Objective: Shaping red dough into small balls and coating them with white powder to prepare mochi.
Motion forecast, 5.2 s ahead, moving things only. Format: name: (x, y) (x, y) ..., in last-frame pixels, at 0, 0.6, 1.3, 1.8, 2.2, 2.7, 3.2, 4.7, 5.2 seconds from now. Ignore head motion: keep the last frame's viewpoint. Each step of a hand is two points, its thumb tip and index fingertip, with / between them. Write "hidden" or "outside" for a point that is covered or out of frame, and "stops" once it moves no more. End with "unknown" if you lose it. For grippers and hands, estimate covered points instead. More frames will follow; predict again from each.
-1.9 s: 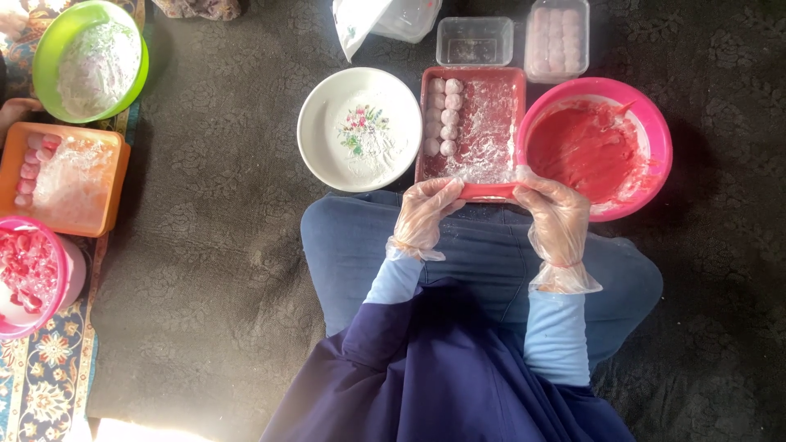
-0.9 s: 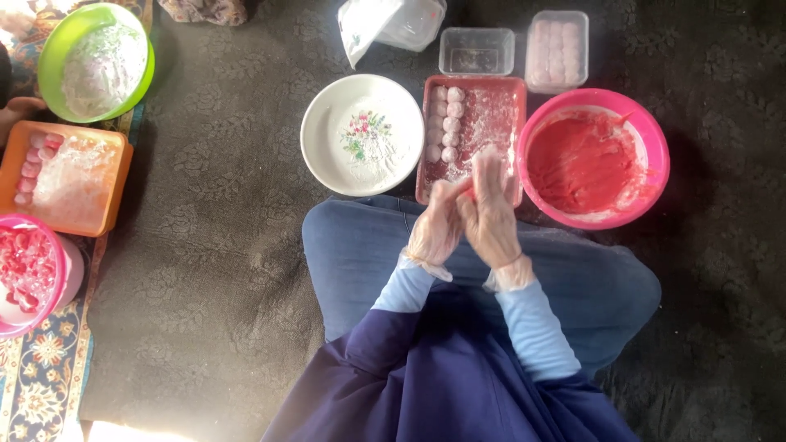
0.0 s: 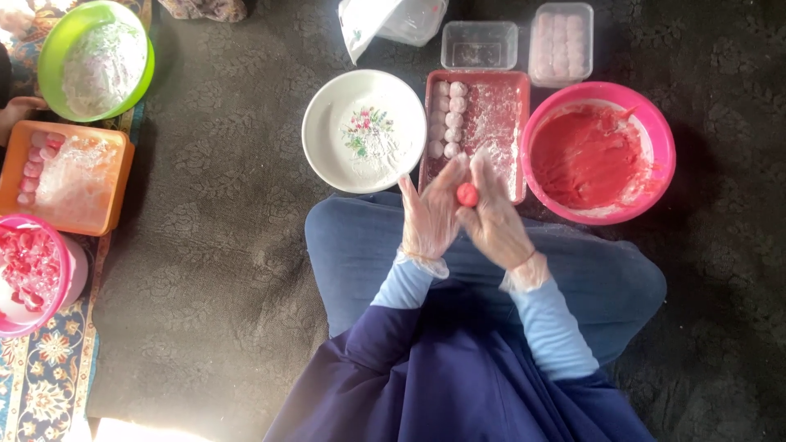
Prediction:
small mochi dough ball: (467, 194) hidden hidden (452, 205) (454, 203) (456, 200) (458, 197) hidden (451, 192)
left hand: (397, 178)/(464, 160) (420, 156)/(438, 118) (444, 173)/(446, 118) (410, 181)/(463, 159) (413, 190)/(470, 162) (411, 196)/(444, 164) (401, 196)/(454, 167) (401, 181)/(439, 161) (400, 180)/(446, 162)
right hand: (454, 213)/(475, 161) (457, 188)/(483, 136) (424, 231)/(443, 162) (443, 262)/(463, 192) (440, 200)/(456, 146) (435, 238)/(447, 174) (450, 212)/(463, 149) (423, 263)/(431, 200) (444, 209)/(459, 157)

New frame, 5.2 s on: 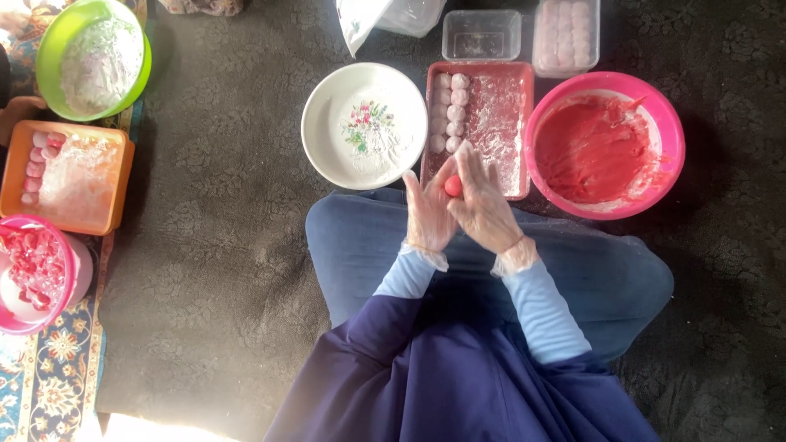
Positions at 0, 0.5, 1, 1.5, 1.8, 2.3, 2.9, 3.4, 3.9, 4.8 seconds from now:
small mochi dough ball: (453, 185) (453, 189) (452, 193) (445, 193) (440, 192) (436, 207) (451, 190) (446, 208) stops
left hand: (401, 174)/(448, 155) (409, 175)/(457, 159) (398, 175)/(449, 159) (407, 170)/(464, 155) (402, 178)/(458, 154) (395, 175)/(445, 154) (398, 181)/(448, 160) (401, 174)/(455, 156) (406, 181)/(442, 148) (393, 175)/(446, 156)
right hand: (446, 203)/(461, 150) (417, 257)/(423, 186) (445, 238)/(464, 176) (433, 260)/(443, 200) (427, 219)/(442, 160) (428, 270)/(440, 204) (441, 216)/(456, 161) (467, 257)/(472, 187) (428, 235)/(438, 174) (451, 230)/(462, 198)

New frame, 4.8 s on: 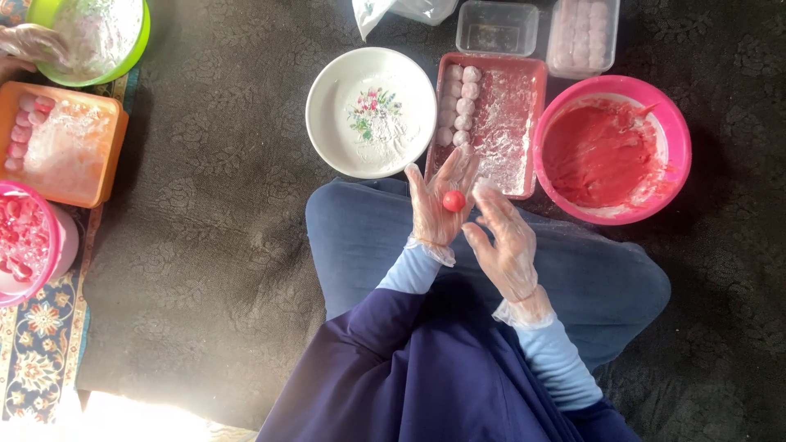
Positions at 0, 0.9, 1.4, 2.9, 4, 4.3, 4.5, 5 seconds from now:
small mochi dough ball: (453, 200) (404, 149) (382, 131) (396, 137) hidden hidden hidden hidden
left hand: (402, 165)/(456, 148) (285, 151)/(326, 126) (304, 137)/(344, 129) (397, 157)/(386, 149) (398, 134)/(393, 129) (376, 123)/(373, 118) (378, 139)/(370, 137) (396, 147)/(387, 144)
right hand: (460, 225)/(474, 193) (413, 148)/(409, 139) (388, 134)/(389, 126) (497, 155)/(488, 146) stops

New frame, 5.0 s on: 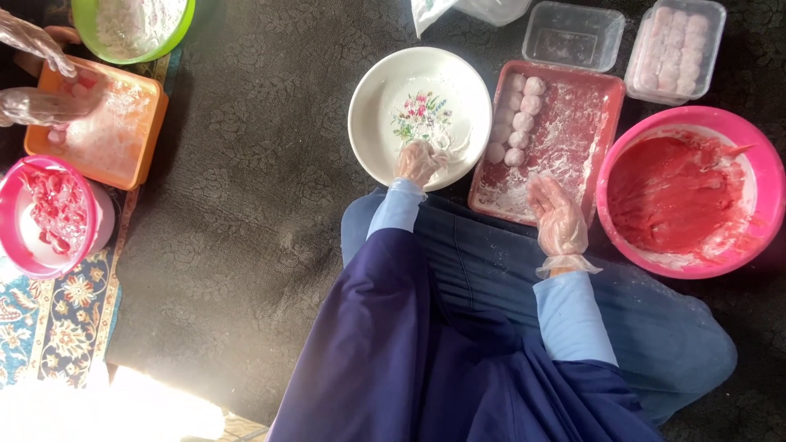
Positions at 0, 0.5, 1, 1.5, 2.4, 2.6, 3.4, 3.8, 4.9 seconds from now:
left hand: (445, 158)/(434, 154) (417, 133)/(413, 138) (435, 164)/(429, 154) (422, 154)/(426, 150) (421, 145)/(408, 142) (432, 149)/(414, 137) (417, 140)/(406, 141) (427, 136)/(423, 143) (433, 143)/(428, 139)

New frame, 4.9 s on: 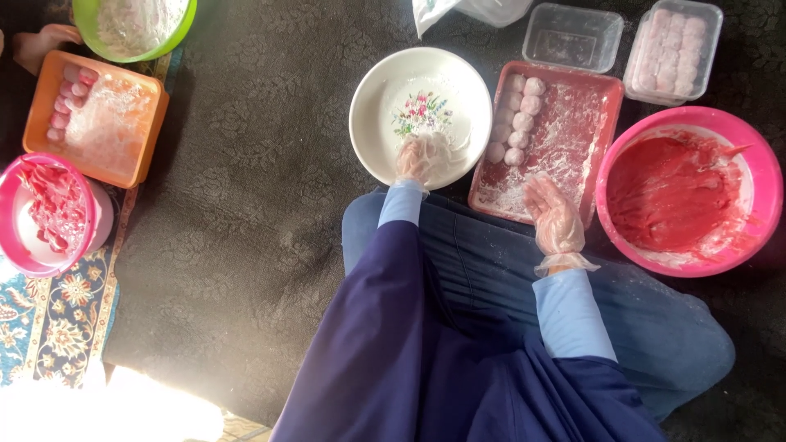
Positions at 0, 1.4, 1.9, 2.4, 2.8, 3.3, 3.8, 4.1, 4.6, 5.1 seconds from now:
small mochi dough ball: hidden hidden (550, 107) (542, 95) (544, 92) (557, 99) stops
left hand: (432, 142)/(427, 139) (396, 141)/(393, 144) (392, 138)/(392, 138) (394, 138)/(395, 136) (393, 139)/(393, 137) (393, 140)/(390, 141) (394, 146)/(388, 147) (407, 171)/(404, 167) (487, 206)/(484, 195) (655, 238)/(644, 223)
right hand: (556, 190)/(543, 176) (422, 156)/(430, 144) (545, 108)/(551, 93) (538, 106)/(538, 105) (543, 86)/(544, 91) (563, 97)/(569, 90) (711, 245)/(706, 243) (707, 239)/(711, 236) (635, 227)/(635, 220) (641, 222)/(632, 216)

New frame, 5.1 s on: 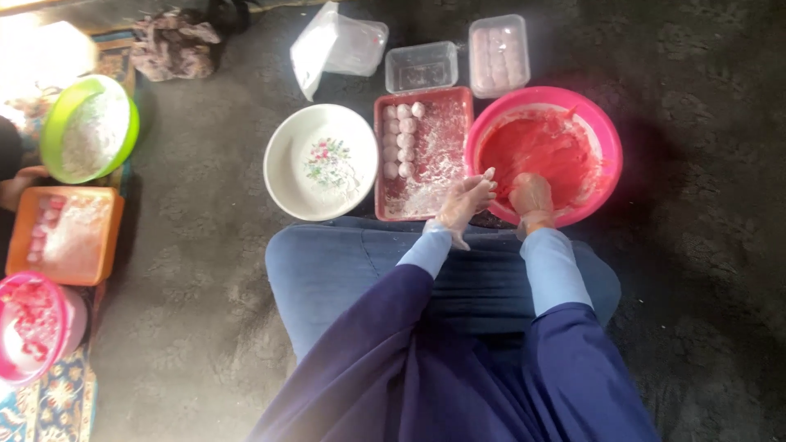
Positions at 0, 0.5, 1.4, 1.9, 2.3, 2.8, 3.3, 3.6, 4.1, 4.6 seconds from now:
piece of red dough: hidden hidden hidden (517, 185) (521, 168) (479, 181) (417, 195) (399, 200) (402, 199) (406, 199)
left hand: (489, 180)/(487, 175) (487, 187)/(488, 174) (483, 188)/(485, 177) (485, 190)/(488, 177) (487, 188)/(489, 179) (463, 176)/(469, 171) (432, 203)/(426, 188) (408, 207)/(402, 191) (390, 195)/(396, 186) (402, 198)/(406, 191)
right hand: (517, 187)/(511, 185) (509, 188)/(509, 177) (509, 191)/(506, 187) (515, 180)/(521, 171) (521, 169)/(529, 159) (488, 184)/(491, 165) (417, 212)/(430, 172) (414, 204)/(428, 174) (407, 197)/(412, 190) (409, 198)/(418, 193)

